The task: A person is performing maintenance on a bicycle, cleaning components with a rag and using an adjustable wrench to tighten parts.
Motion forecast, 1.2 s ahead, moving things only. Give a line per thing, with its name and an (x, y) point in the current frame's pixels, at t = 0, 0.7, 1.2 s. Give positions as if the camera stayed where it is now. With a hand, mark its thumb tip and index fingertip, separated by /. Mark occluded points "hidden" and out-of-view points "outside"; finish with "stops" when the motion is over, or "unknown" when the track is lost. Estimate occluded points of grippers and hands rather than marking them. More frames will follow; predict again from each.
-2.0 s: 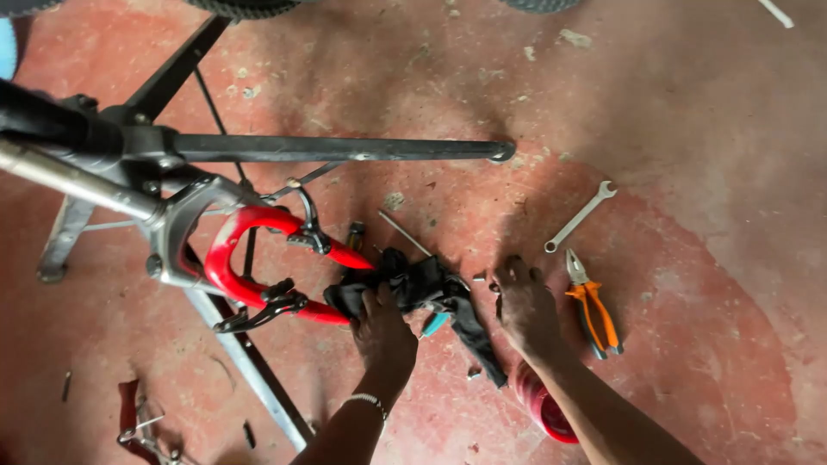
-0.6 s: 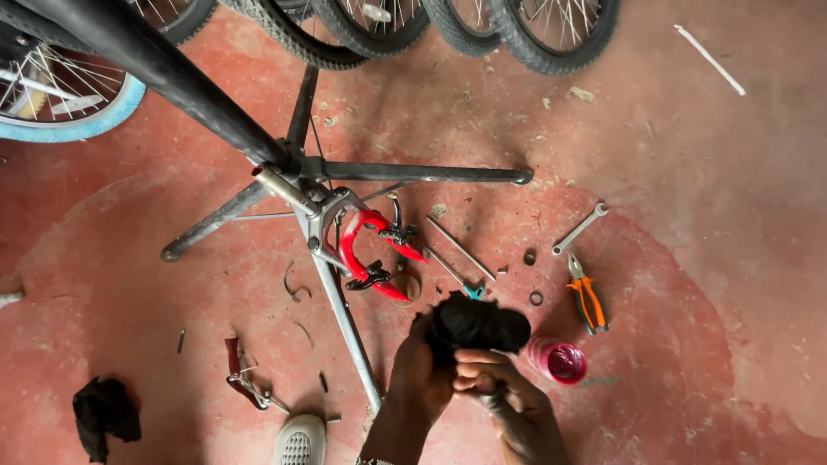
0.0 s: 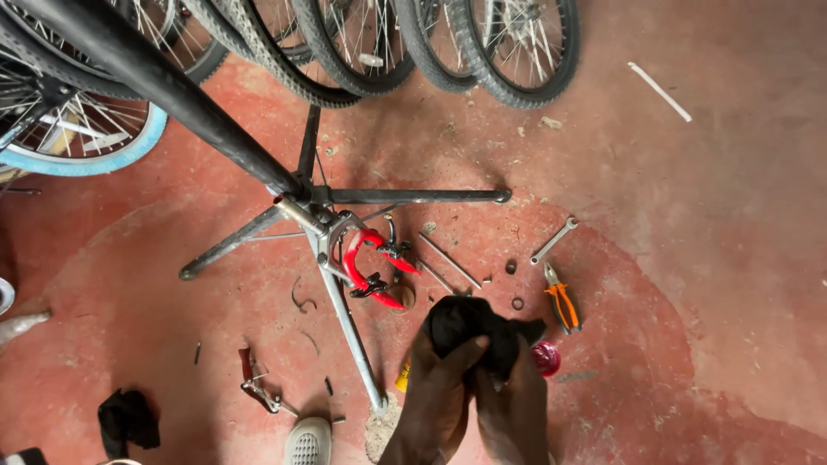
black cleaning rag: (473, 331) (452, 335) (441, 342)
left hand: (486, 341)/(469, 308) (440, 351)/(435, 331) (454, 343)/(461, 337)
right hand: (474, 359)/(486, 328) (471, 351)/(471, 304) (453, 360)/(441, 329)

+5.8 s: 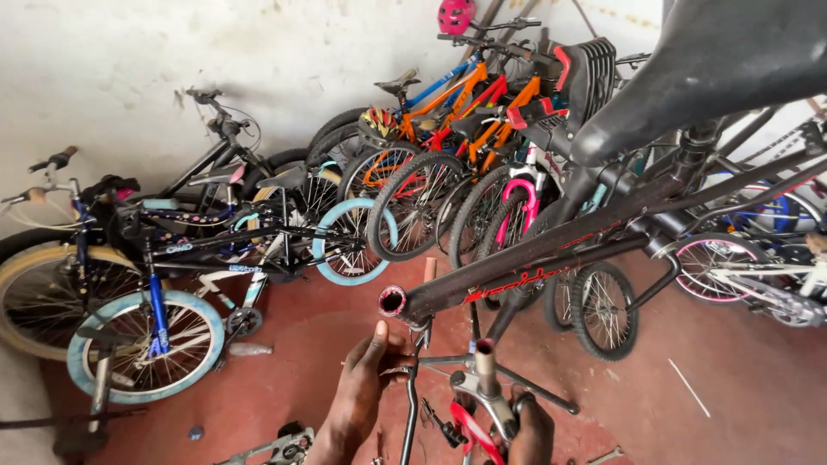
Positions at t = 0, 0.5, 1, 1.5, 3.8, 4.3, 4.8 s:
red suspension fork: (487, 403) (464, 387) (453, 375) (445, 371) hidden hidden hidden
threaded metal headset ring: hidden (486, 376) (479, 366) (467, 354) hidden (795, 261) (718, 260)
black bicycle frame with saddle: (601, 230) (601, 230) (601, 230) (601, 230) (681, 292) (641, 308) (627, 299)
handlebar with pink grip: (413, 368) (417, 325) stops
left hand: (380, 325)/(402, 344) (399, 336)/(436, 374) (396, 323)/(438, 362) (421, 322)/(432, 337) unknown
right hand: (519, 392)/(503, 415) (488, 380)/(478, 395) (480, 372)/(474, 387) (464, 343)/(457, 373) outside (789, 259)/(768, 255) (701, 260)/(704, 256)

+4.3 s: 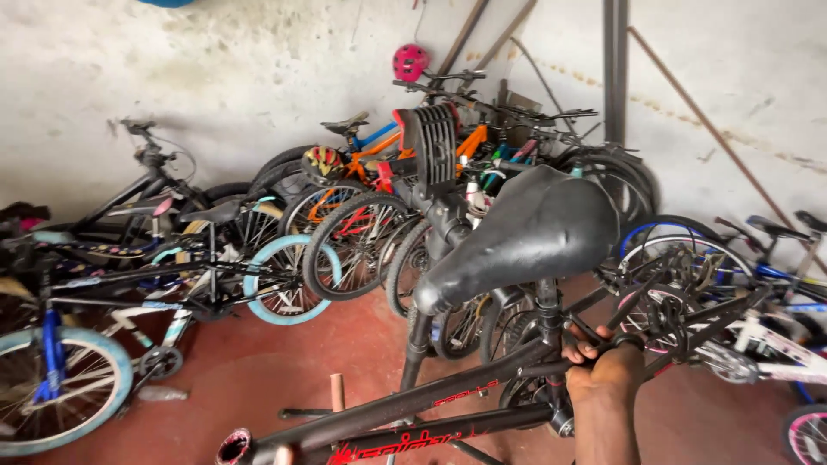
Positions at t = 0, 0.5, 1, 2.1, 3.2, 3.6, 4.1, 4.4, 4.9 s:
threaded metal headset ring: (629, 341) (577, 331) (560, 356) (336, 461) (242, 347) (184, 363) (191, 380) (198, 379) (175, 385)
black bicycle frame with saddle: (498, 381) (475, 372) (419, 364) (386, 361) (402, 357) stops
right hand: (627, 338)/(604, 333) (563, 331)/(565, 326) (557, 362)/(544, 350) (338, 456)/(340, 439) (233, 337)/(236, 328) (181, 376)/(165, 339) (184, 388)/(178, 371) (194, 385)/(187, 372) (168, 396)/(157, 379)

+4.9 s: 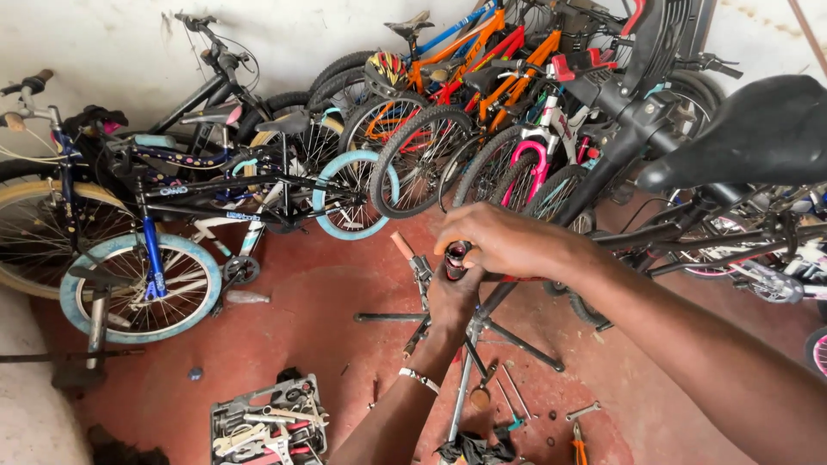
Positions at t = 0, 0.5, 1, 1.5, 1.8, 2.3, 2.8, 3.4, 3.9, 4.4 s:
threaded metal headset ring: (457, 252) (455, 258) (454, 261) (456, 261) (454, 270) (456, 264) (457, 276) (456, 262) (455, 280) (458, 282)
left hand: (490, 260)/(469, 258) (481, 264)/(464, 261) (481, 269)/(466, 266) (485, 271)/(467, 268) (492, 268)/(470, 271) (493, 269)/(474, 272) stops
right hand: (458, 261)/(434, 248) (459, 264)/(449, 260) (454, 266)/(457, 267) (448, 276)/(447, 260) (436, 255)/(464, 257) (441, 249)/(472, 261) (442, 263)/(462, 254) (452, 282)/(458, 258) (442, 273)/(474, 269) (445, 269)/(486, 272)

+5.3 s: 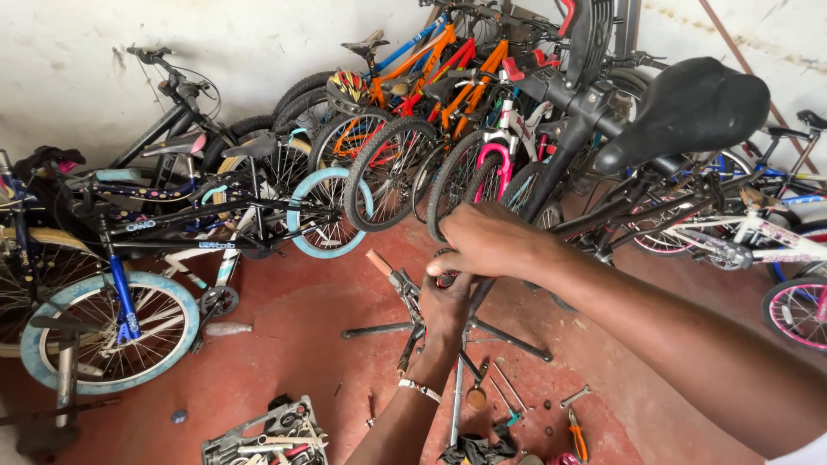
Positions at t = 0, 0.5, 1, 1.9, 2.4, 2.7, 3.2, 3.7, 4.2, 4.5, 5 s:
threaded metal headset ring: (445, 275) (450, 258) (450, 258) (444, 259) (447, 273) (446, 262) (448, 271) (447, 261) (442, 250) (442, 251) (442, 267)
left hand: (474, 268)/(456, 275) (473, 271)/(456, 275) (474, 269)/(456, 270) (476, 277)/(458, 271) (465, 282)/(448, 277) (468, 280)/(454, 279) (476, 271)/(458, 272) (470, 268)/(456, 275) (462, 264)/(452, 268) (462, 266)/(447, 268) (462, 261)/(443, 260)
right hand: (437, 268)/(461, 251) (441, 282)/(455, 256) (446, 278)/(446, 252) (432, 275)/(449, 252) (434, 263)/(457, 253) (435, 274)/(448, 256) (437, 267)/(459, 260) (439, 270)/(452, 249) (441, 263)/(440, 240) (429, 260)/(451, 245) (435, 254)/(458, 247)

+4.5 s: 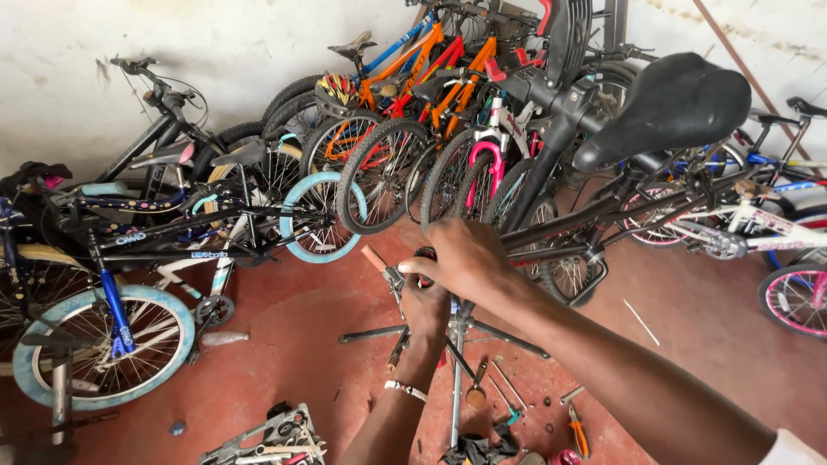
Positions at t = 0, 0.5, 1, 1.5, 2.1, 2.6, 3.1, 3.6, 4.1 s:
threaded metal headset ring: (425, 260) (425, 276) (423, 278) (423, 270) (422, 277) (422, 279) (425, 269) (423, 273) (420, 278)
right hand: (412, 270)/(434, 254) (418, 263)/(441, 255) (415, 271)/(426, 260) (422, 284)/(434, 267) (412, 267)/(432, 265) (410, 261)/(437, 267) (417, 262)/(437, 258) (406, 267)/(432, 267) (409, 260)/(426, 251)

